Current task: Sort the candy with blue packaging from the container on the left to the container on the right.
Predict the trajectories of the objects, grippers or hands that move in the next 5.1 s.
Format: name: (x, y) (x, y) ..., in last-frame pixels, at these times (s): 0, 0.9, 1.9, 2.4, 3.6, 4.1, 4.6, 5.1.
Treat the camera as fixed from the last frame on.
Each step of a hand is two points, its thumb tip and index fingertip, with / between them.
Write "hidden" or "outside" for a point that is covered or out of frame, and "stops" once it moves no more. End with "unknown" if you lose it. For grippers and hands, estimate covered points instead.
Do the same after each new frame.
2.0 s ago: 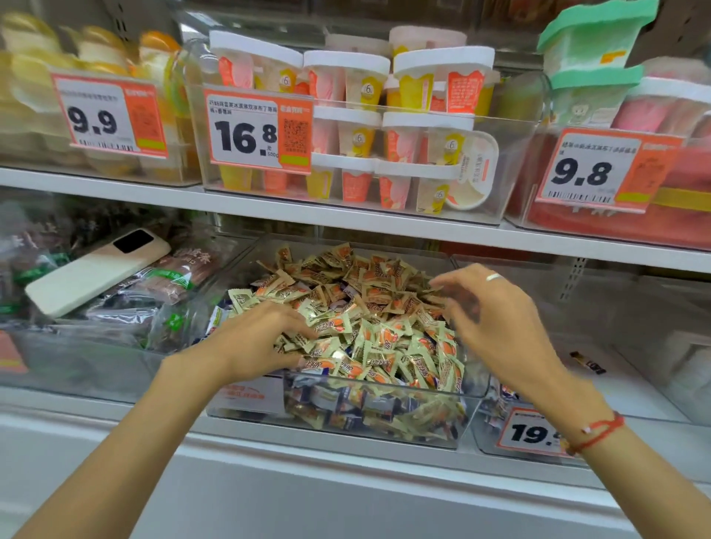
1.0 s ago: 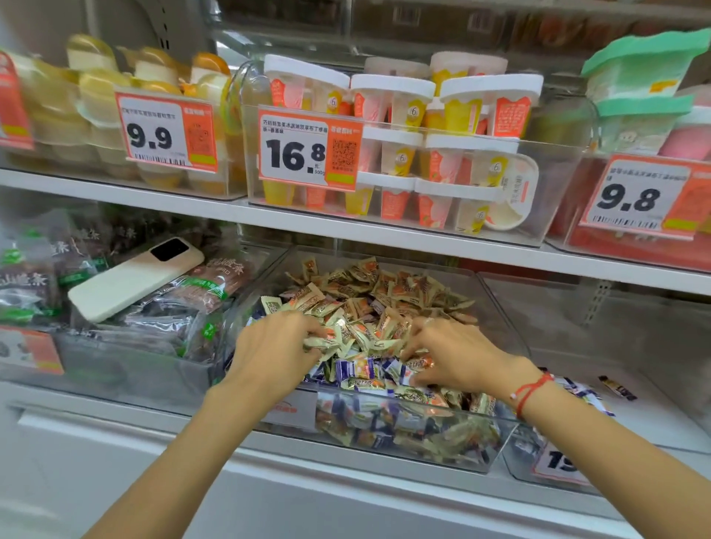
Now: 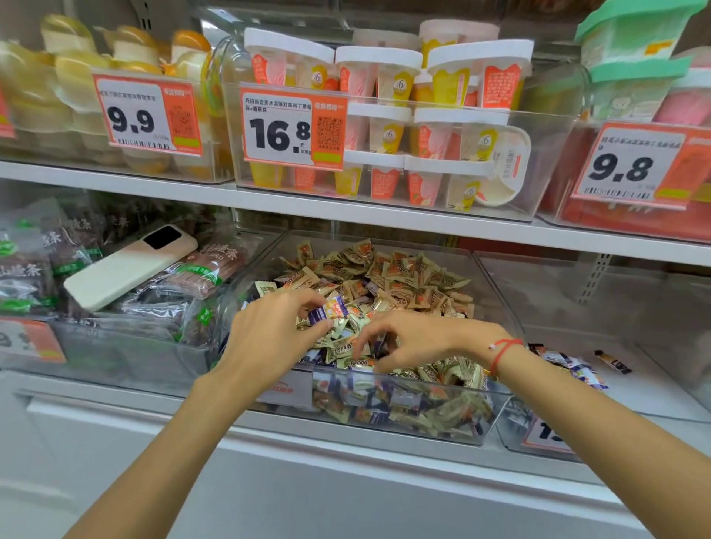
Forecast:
blue-wrapped candy: (325, 310) (488, 311) hidden hidden hidden hidden hidden hidden
blue-wrapped candy: (475, 333) (583, 323) hidden hidden hidden hidden hidden hidden
left hand: (337, 314)/(329, 294) (498, 315)/(495, 291) (243, 333)/(252, 299) (260, 323)/(264, 309) (309, 316)/(308, 305) (311, 286)/(316, 277) (584, 321)/(584, 313) (323, 288)/(330, 272)
right hand: (370, 364)/(354, 363) (561, 328)/(553, 316) (291, 350)/(277, 302) (361, 305)/(347, 295) (343, 317)/(343, 321) (343, 324)/(342, 314) (600, 340)/(586, 321) (466, 316)/(453, 310)

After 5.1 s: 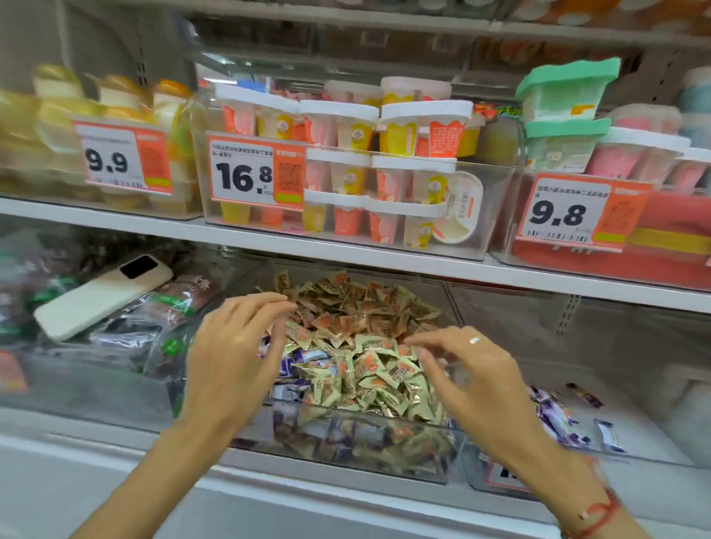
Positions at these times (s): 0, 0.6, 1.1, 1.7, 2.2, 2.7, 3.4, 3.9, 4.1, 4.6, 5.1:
blue-wrapped candy: hidden hidden hidden hidden (354, 337) (361, 339) (416, 334) (594, 394) hidden hidden hidden
left hand: (280, 321)/(290, 306) (179, 333)/(194, 316) (194, 346)/(189, 322) (338, 358)/(345, 336) (303, 366)/(306, 351) (306, 369)/(307, 365) (328, 319)/(333, 307) (545, 375)/(555, 353) (526, 378)/(539, 361) (309, 367)/(321, 344) (318, 361)/(338, 343)
right hand: (415, 351)/(404, 344) (215, 388)/(217, 334) (319, 332)/(307, 309) (348, 361)/(338, 320) (357, 342)/(374, 333) (376, 354)/(359, 345) (404, 346)/(397, 316) (583, 405)/(583, 365) (569, 393)/(559, 364) (370, 341)/(351, 322) (411, 322)/(390, 310)

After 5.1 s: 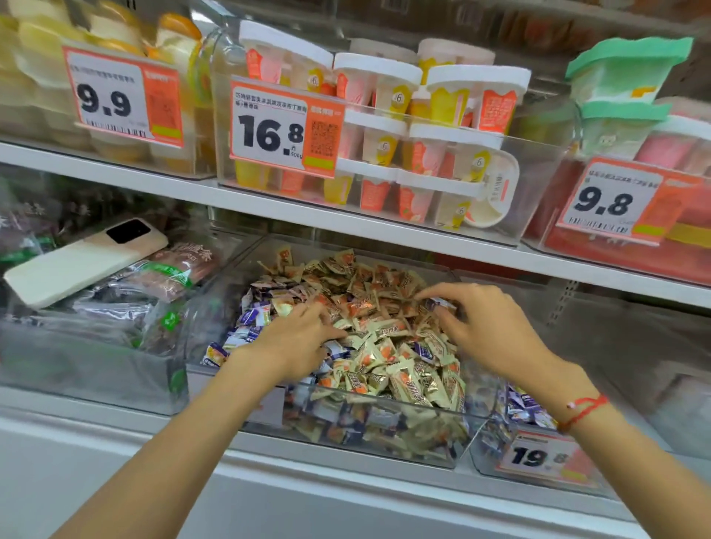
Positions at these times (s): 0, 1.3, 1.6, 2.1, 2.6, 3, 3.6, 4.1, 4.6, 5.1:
blue-wrapped candy: (441, 303) (583, 347) hidden hidden hidden hidden hidden hidden hidden hidden
blue-wrapped candy: hidden hidden hidden hidden hidden hidden (429, 331) (547, 346) hidden hidden
blue-wrapped candy: hidden hidden hidden hidden hidden (275, 322) (282, 317) (320, 340) (367, 333) (432, 322)
blue-wrapped candy: hidden hidden hidden hidden hidden hidden (446, 375) (446, 375) (489, 357) (541, 336)
left hand: (329, 343)/(349, 325) (486, 346)/(488, 324) (557, 355)/(555, 330) (270, 304)/(285, 286) (203, 316)/(210, 295) (281, 325)/(290, 302) (304, 317)/(311, 316) (333, 344)/(331, 322) (341, 349)/(351, 322) (442, 333)/(447, 311)
right hand: (434, 307)/(412, 294) (570, 344)/(559, 330) (566, 385)/(549, 357) (397, 339)/(388, 337) (288, 348)/(257, 328) (357, 346)/(348, 330) (414, 327)/(408, 314) (537, 355)/(534, 339) (450, 372)/(434, 350) (522, 339)/(516, 312)

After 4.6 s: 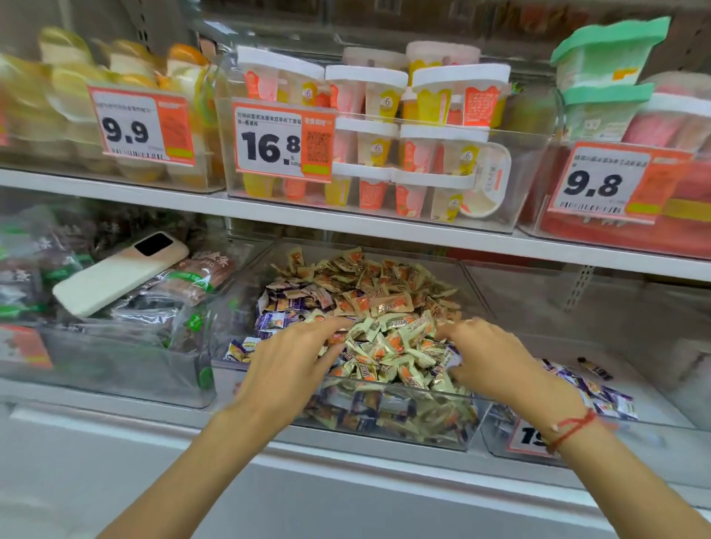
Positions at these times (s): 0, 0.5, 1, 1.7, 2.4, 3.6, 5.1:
blue-wrapped candy: (373, 325) (431, 311) hidden hidden hidden hidden hidden
blue-wrapped candy: (491, 342) (539, 318) hidden hidden hidden hidden hidden
left hand: (349, 340)/(357, 315) (441, 320)/(445, 300) (541, 334)/(552, 316) (217, 316)/(214, 298) (271, 315)/(290, 294) (302, 301)/(293, 282) (418, 321)/(425, 312)
right hand: (457, 359)/(441, 339) (522, 323)/(514, 297) (573, 376)/(558, 346) (269, 317)/(268, 281) (350, 328)/(340, 318) (328, 334)/(317, 325) (489, 332)/(482, 325)

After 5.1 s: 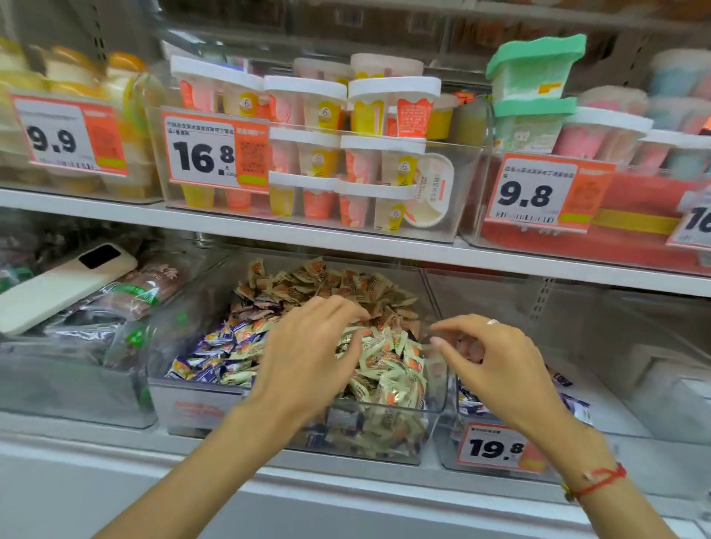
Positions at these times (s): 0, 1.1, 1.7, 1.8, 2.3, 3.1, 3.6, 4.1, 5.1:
left hand: (361, 332)/(368, 323) (184, 337)/(190, 284) (346, 344)/(357, 319) (346, 349)/(354, 321) (319, 325)/(325, 302) (459, 344)/(468, 333) (173, 337)/(188, 304) (228, 332)/(241, 315) (302, 345)/(306, 332)
right hand: (433, 342)/(426, 335) (326, 347)/(310, 343) (372, 350)/(356, 321) (361, 356)/(349, 327) (375, 324)/(376, 305) (519, 360)/(507, 349) (301, 337)/(290, 332) (306, 361)/(305, 347) (347, 360)/(348, 341)

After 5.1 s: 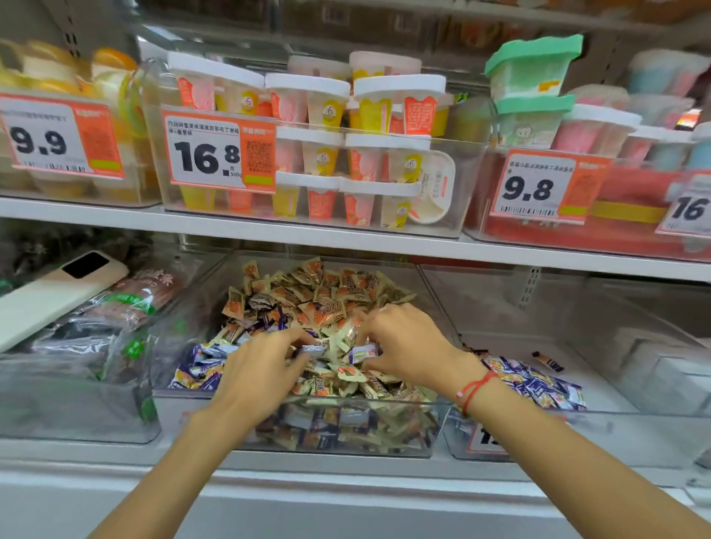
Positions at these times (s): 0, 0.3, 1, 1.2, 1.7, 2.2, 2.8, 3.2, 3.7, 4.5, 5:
blue-wrapped candy: (312, 349) (376, 330) hidden hidden hidden hidden hidden hidden hidden hidden hidden
blue-wrapped candy: (363, 352) (457, 307) hidden hidden hidden hidden hidden hidden hidden hidden hidden
blue-wrapped candy: hidden hidden hidden hidden hidden hidden hidden (256, 321) (238, 332) (357, 320) hidden
left hand: (311, 346)/(314, 333) (374, 333)/(384, 315) (376, 340)/(383, 325) (270, 349)/(272, 327) (255, 348)/(258, 335) (277, 354)/(285, 334) (244, 352)/(245, 337) (262, 323)/(262, 298) (246, 334)/(246, 307) (361, 325)/(362, 294) (469, 326)/(473, 296)
right hand: (357, 358)/(356, 339) (453, 312)/(441, 302) (473, 334)/(461, 328) (363, 341)/(345, 328) (305, 335)/(265, 321) (360, 356)/(355, 349) (280, 356)/(272, 331) (326, 341)/(316, 336) (303, 315)/(292, 311) (463, 330)/(450, 313) (530, 350)/(514, 322)

